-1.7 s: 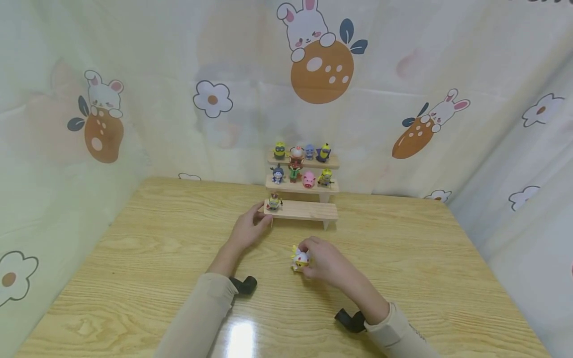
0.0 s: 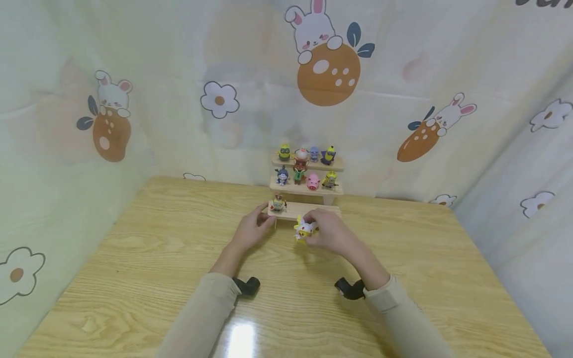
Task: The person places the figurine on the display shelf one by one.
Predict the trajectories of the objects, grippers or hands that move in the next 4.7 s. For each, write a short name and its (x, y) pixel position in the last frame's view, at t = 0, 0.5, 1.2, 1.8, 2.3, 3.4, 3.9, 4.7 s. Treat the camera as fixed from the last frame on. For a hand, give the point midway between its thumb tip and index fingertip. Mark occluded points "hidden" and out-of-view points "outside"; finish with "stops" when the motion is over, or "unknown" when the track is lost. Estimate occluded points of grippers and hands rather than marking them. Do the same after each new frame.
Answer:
yellow and white figurine: (305, 229) (301, 202) stops
right hand: (313, 228) (309, 201) (306, 197) (306, 198) (305, 198) (305, 199) (308, 198) (324, 204)

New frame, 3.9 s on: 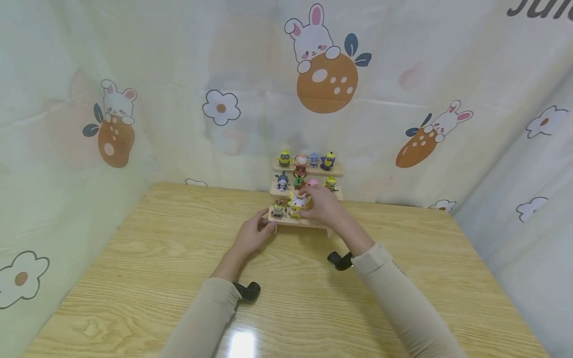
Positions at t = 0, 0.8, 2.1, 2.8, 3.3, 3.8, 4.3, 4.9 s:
left hand: (282, 213) (282, 214) (280, 214) (276, 210) (270, 200) (264, 191) (270, 195) (275, 200)
right hand: (307, 202) (323, 209) (321, 234) (343, 222) (361, 208) (366, 199) (370, 199) (370, 203)

